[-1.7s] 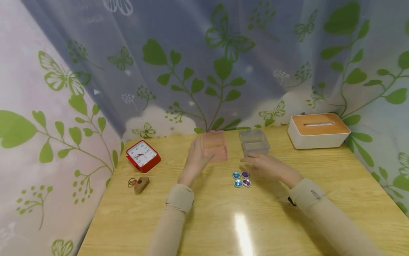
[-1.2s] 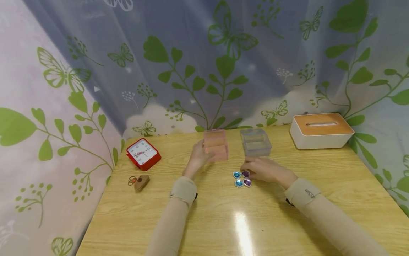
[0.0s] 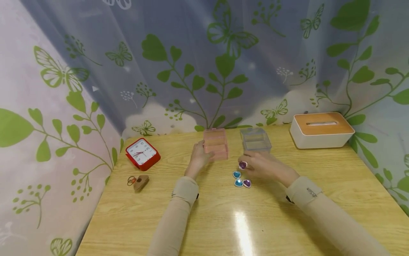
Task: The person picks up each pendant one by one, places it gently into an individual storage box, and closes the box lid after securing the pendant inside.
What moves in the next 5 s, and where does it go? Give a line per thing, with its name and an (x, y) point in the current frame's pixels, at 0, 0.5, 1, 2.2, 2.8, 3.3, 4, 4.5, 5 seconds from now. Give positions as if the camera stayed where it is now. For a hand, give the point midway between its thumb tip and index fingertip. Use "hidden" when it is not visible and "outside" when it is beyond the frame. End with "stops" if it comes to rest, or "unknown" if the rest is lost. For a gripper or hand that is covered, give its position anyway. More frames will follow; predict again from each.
round purple gem pendant: (243, 165) (230, 151) (221, 145) (211, 144) (209, 148) (209, 152) stops
right hand: (240, 166) (229, 152) (215, 147) (207, 149) (206, 150) (216, 137) (239, 164) (242, 179) (244, 181)

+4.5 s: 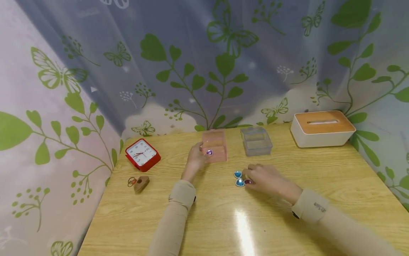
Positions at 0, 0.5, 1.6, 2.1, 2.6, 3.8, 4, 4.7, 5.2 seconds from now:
teardrop purple gem pendant: (248, 182) (247, 183) (239, 160) (229, 149) (223, 145) (218, 149) (222, 154) stops
right hand: (243, 179) (245, 181) (235, 160) (224, 149) (218, 146) (215, 150) (215, 149) (235, 127) (254, 129)

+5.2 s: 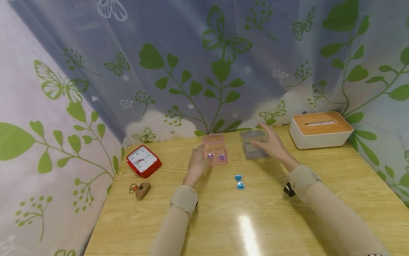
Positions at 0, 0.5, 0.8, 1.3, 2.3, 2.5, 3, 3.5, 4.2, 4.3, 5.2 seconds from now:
teardrop blue gem pendant: (238, 178) (238, 178) (238, 178) (239, 179) (238, 173) (239, 169) (244, 159) (247, 149) (249, 144) (250, 144) (253, 154)
left hand: (208, 149) (235, 161) (239, 173) (239, 179) (239, 171) (240, 167) (245, 157) (248, 147) (250, 143) stops
right hand: (252, 131) (256, 138) stops

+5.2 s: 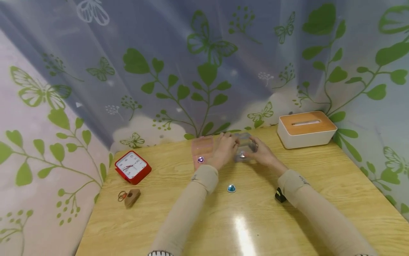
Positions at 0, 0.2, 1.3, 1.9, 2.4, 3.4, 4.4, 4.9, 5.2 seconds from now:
triangular blue gem pendant: (231, 188) (231, 188) (231, 188) (231, 188) (233, 187) (236, 155) (245, 147) (247, 147) (248, 148)
left hand: (237, 144) (235, 147) (235, 180) (232, 187) (232, 184) (237, 154) (245, 146) stops

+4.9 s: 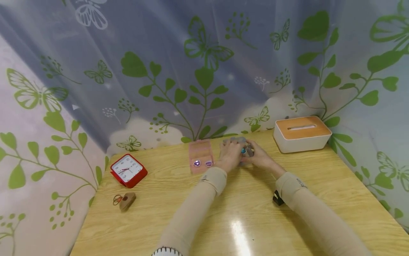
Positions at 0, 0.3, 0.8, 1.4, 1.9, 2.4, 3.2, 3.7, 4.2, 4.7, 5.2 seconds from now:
left hand: (243, 149) (241, 149) (230, 132) (224, 135) (226, 133) (227, 136) (231, 147) (229, 142) (190, 134) (188, 145) (189, 142)
right hand: (242, 147) (241, 148) (244, 129) (245, 128) (246, 127) (244, 135) (245, 147) (246, 143) (217, 128) (209, 137) (209, 136)

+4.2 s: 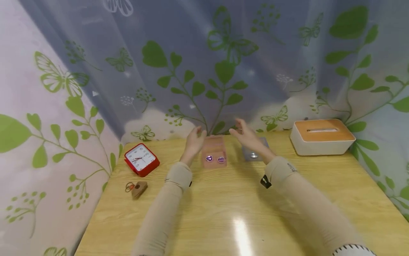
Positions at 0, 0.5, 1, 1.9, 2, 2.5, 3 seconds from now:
left hand: (205, 129) (202, 140) (202, 137) (201, 136) (201, 137) (203, 141) (204, 146)
right hand: (232, 125) (223, 134) (223, 132) (220, 134) (220, 135) (216, 139) (217, 145)

